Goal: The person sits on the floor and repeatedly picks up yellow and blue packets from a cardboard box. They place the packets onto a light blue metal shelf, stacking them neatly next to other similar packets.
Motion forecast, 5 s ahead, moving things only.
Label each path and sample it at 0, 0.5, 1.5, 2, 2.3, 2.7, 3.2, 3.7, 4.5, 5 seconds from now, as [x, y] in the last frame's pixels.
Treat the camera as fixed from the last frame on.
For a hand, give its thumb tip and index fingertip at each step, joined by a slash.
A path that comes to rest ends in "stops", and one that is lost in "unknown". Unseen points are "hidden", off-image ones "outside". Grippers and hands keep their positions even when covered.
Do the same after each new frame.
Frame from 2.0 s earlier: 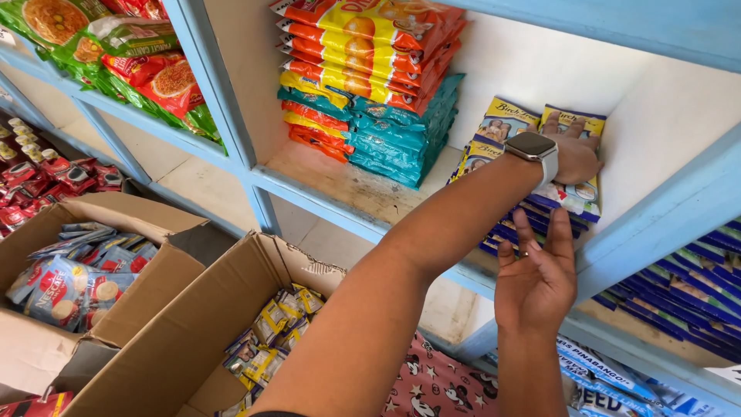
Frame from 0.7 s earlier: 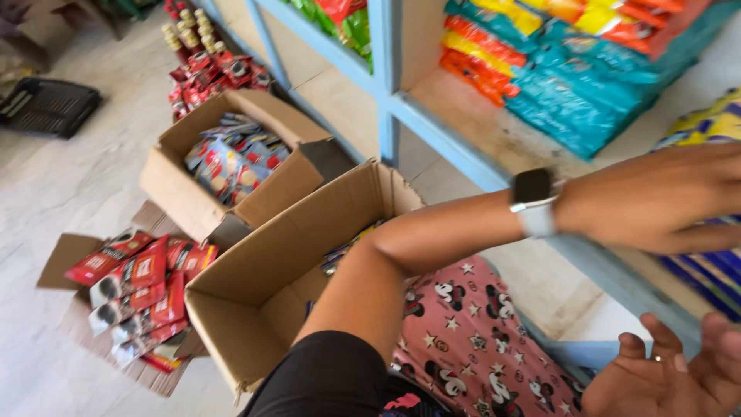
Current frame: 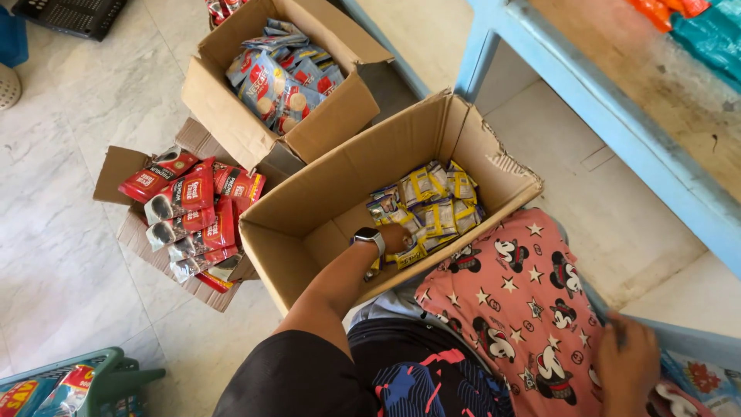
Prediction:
yellow and blue Birch Tree twin packet: hidden hidden hidden hidden hidden hidden hidden hidden [394, 215] [410, 207]
small yellow and white packet: hidden hidden hidden hidden hidden hidden [441, 194] [511, 166] hidden hidden
left hand: [407, 248]/[410, 237] [388, 245]/[386, 238] [392, 210]/[381, 193] [421, 233]/[409, 232] [419, 236]/[407, 228] [417, 237]/[404, 227] [431, 205]/[429, 200] [492, 150]/[499, 142] [401, 231]/[384, 228] [409, 218]/[409, 207]
right hand: [611, 327]/[613, 320] [557, 306]/[563, 300] [541, 330]/[553, 319] [574, 357]/[587, 344] [577, 376]/[589, 363] [566, 374]/[577, 364] [551, 359]/[562, 352] [544, 351]/[553, 346] [548, 405]/[554, 401] [531, 331]/[535, 331]

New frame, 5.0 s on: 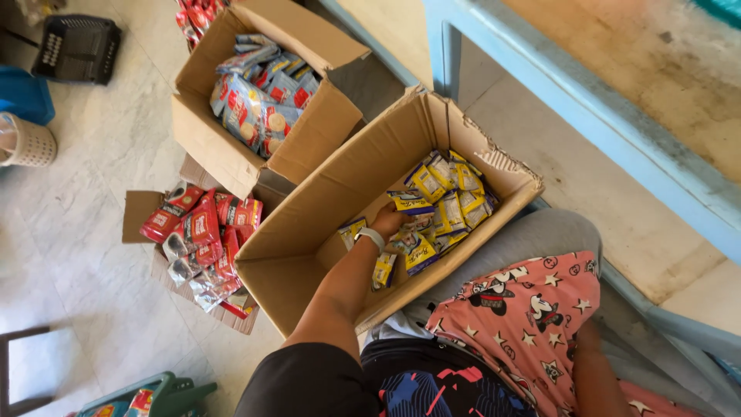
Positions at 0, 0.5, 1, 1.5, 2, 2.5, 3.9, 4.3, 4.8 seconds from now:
yellow and blue Birch Tree twin packet: [411, 205] [486, 202] [662, 334] [726, 373] [667, 365] [669, 396] hidden hidden hidden
left hand: [412, 217]/[411, 204] [441, 216]/[468, 177] [576, 342]/[624, 303] [643, 363]/[650, 330] [588, 311]/[608, 252] outside outside unknown
right hand: [566, 315]/[572, 313] [604, 307]/[607, 303] [689, 323]/[670, 312] outside/[726, 351] [730, 415]/outside [593, 354]/[602, 331] outside outside outside

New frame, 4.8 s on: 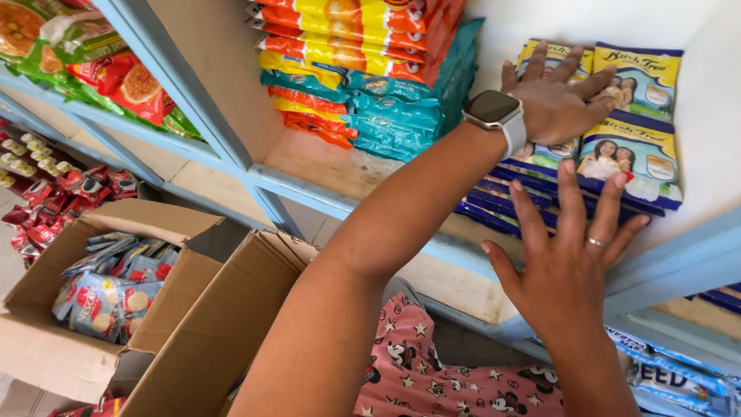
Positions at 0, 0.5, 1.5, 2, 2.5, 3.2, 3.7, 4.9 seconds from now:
open cardboard box with torn rim: [220, 336] [220, 336] [220, 336] [220, 336] [220, 336] [206, 313] [223, 327] [253, 347]
left hand: [616, 106]/[610, 66] [614, 104]/[603, 64] [599, 128]/[610, 62] [336, 283]/[341, 253] [309, 364]/[311, 352] [329, 354]/[331, 340] [346, 358]/[328, 343] [367, 337]/[369, 333]
right hand: [486, 246]/[516, 193] [457, 296]/[469, 255] [461, 308]/[469, 269] [429, 336]/[438, 309] [326, 405]/[314, 381] [328, 404]/[318, 385] [330, 404]/[317, 382] [330, 411]/[320, 387]

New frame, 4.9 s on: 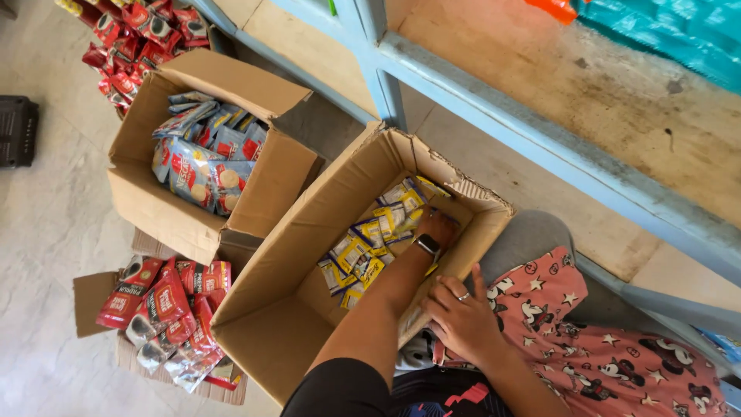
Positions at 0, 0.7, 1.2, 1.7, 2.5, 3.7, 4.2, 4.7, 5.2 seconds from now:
yellow and blue Birch Tree twin packet: hidden [453, 231] [582, 331] [660, 407] outside outside hidden hidden hidden
left hand: [451, 234]/[453, 229] [439, 272]/[446, 246] outside/[529, 415] [641, 376]/[635, 355] [625, 405]/[628, 374] unknown
right hand: [432, 323]/[424, 302] [499, 288]/[483, 278] [632, 292]/[610, 273] [694, 386]/[691, 356] outside [724, 352]/outside unknown

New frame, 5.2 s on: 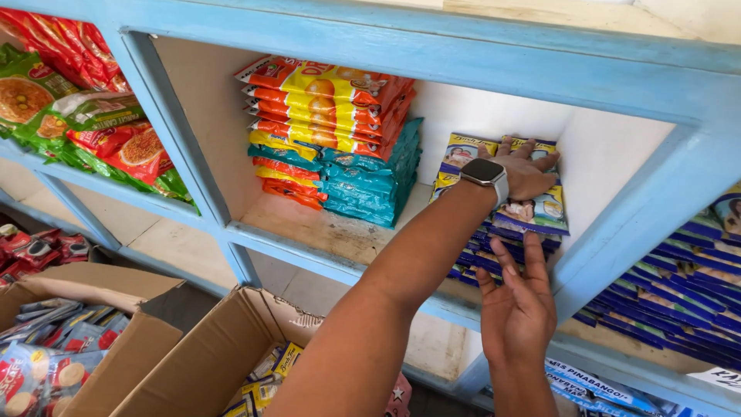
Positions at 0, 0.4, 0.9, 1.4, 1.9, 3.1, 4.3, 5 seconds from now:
yellow and blue Birch Tree twin packet: hidden hidden hidden hidden hidden outside [346, 357] [401, 376]
open cardboard box with torn rim: [226, 361] [226, 361] [226, 361] [165, 372] [180, 367] [191, 375] [213, 362] [213, 362]
left hand: [556, 178]/[558, 151] [561, 189]/[564, 164] [301, 329]/[311, 318] outside outside outside [352, 370]/[347, 340] [384, 375]/[374, 363]
right hand: [510, 270]/[527, 234] [487, 320]/[505, 278] [331, 393]/[323, 373] outside outside outside [394, 408]/[406, 378] [406, 402]/[408, 378]

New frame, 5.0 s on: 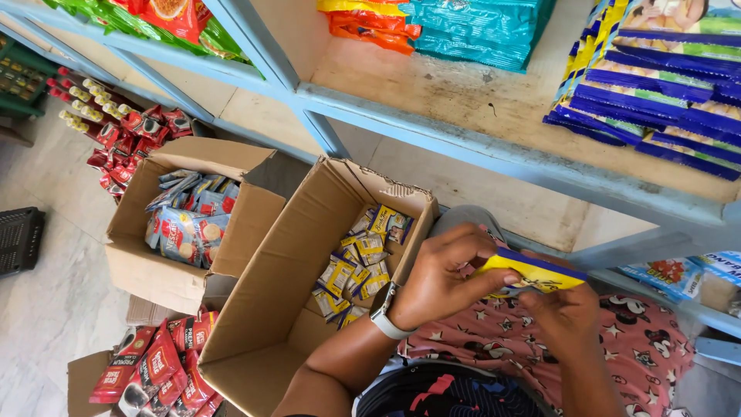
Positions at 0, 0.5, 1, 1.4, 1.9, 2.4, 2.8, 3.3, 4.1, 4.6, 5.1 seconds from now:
yellow and blue Birch Tree twin packet: [530, 276] [541, 284] [584, 278] [621, 175] outside outside outside outside outside hidden hidden
open cardboard box with torn rim: [315, 284] [315, 284] [315, 284] [315, 284] [315, 284] [315, 284] [315, 284] [315, 284] [315, 284] [315, 284] [271, 256]
left hand: [510, 277]/[496, 261] [514, 277]/[507, 269] [522, 314]/[524, 261] [580, 218]/[646, 140] outside outside outside outside outside [367, 247]/[377, 234] [355, 333]/[347, 331]
right hand: [525, 289]/[528, 262] [557, 292]/[545, 269] [664, 279]/[640, 267] [691, 242]/[623, 192] [723, 86]/[718, 68] outside outside [720, 96]/outside [579, 186]/[591, 131] [393, 323]/[379, 291] [396, 323]/[385, 308]

